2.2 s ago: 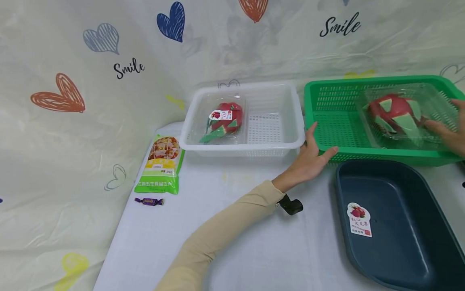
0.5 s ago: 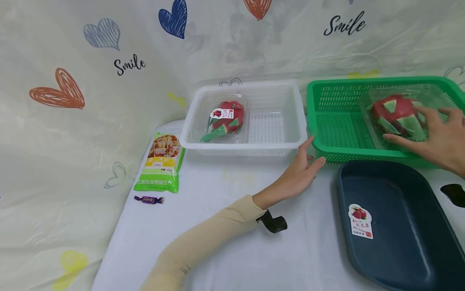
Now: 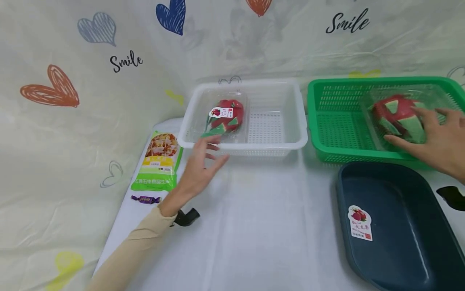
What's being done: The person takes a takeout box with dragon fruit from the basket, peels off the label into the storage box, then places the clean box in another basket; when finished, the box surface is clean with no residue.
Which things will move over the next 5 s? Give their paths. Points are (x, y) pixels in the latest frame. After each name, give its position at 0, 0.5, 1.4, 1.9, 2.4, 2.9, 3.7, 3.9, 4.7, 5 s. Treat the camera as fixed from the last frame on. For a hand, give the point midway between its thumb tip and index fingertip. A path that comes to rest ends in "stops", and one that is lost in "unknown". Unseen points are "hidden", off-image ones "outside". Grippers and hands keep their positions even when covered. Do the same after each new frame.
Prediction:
left hand: (231, 146) (192, 133) (195, 132) stops
right hand: (414, 115) (338, 105) (254, 118) (247, 120) (248, 118) (247, 113) (248, 108) stops

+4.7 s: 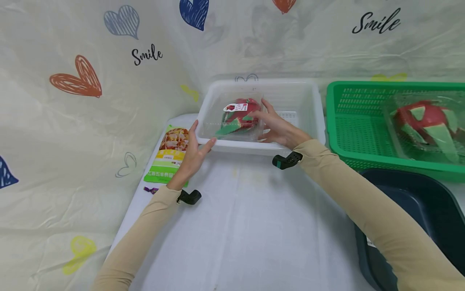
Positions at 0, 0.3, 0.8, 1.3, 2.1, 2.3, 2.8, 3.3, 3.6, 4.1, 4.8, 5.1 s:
clear takeout box with dragon fruit: (238, 116) (236, 116) (237, 116) (241, 115) (261, 115) (270, 123) (282, 137) (274, 143) (275, 148) (278, 164) (310, 214) (306, 208)
white dragon fruit label sticker: (236, 107) (236, 105) (236, 107) (240, 103) (261, 100) (271, 111) (283, 127) (273, 137) (273, 141) (278, 160) (299, 220) (294, 209)
left hand: (212, 129) (212, 129) (212, 130) (212, 130) (211, 130) (209, 130) (233, 162) (242, 163) (240, 163) (237, 175) (255, 195) (252, 180)
right hand: (264, 105) (264, 105) (263, 106) (268, 103) (296, 101) (310, 113) (325, 132) (317, 142) (316, 149) (343, 143) (351, 167) (348, 169)

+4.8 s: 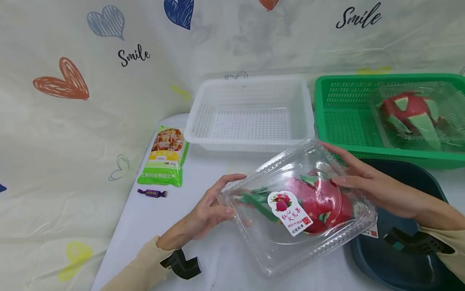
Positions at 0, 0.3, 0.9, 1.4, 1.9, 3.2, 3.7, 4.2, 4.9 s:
clear takeout box with dragon fruit: (299, 207) (296, 201) (284, 188) (279, 189) (278, 186) (276, 181) stops
white dragon fruit label sticker: (289, 213) (284, 202) (273, 180) (269, 180) (267, 177) (264, 171) stops
left hand: (246, 191) (243, 176) (239, 161) (241, 163) (241, 160) (240, 156) (238, 160) (249, 169) (258, 175)
right hand: (338, 160) (336, 162) (331, 165) (326, 169) (322, 166) (324, 165) (291, 167) (274, 160) (266, 160)

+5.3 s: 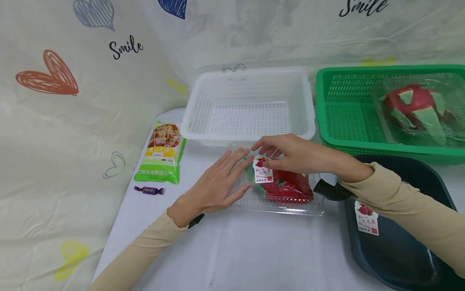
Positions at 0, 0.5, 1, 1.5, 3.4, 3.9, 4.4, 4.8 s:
white dragon fruit label sticker: (263, 170) (263, 170) (263, 171) (265, 175) (402, 228) (404, 229) (409, 233) (409, 233)
right hand: (264, 159) (263, 158) (263, 162) (273, 174) (407, 217) unknown

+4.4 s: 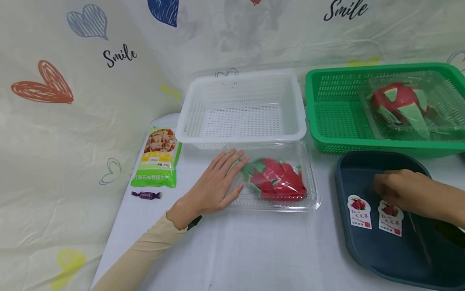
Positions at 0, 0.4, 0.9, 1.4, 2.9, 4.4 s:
clear takeout box with dragon fruit: (271, 175) (271, 175) (271, 175) (272, 177) (272, 190) (273, 204)

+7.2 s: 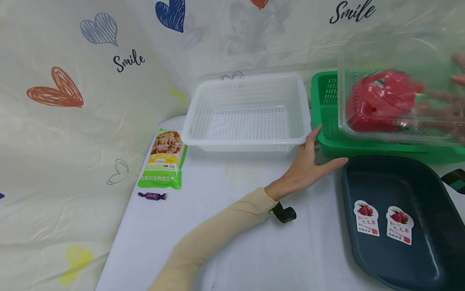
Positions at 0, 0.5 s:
left hand: (338, 140) (340, 130)

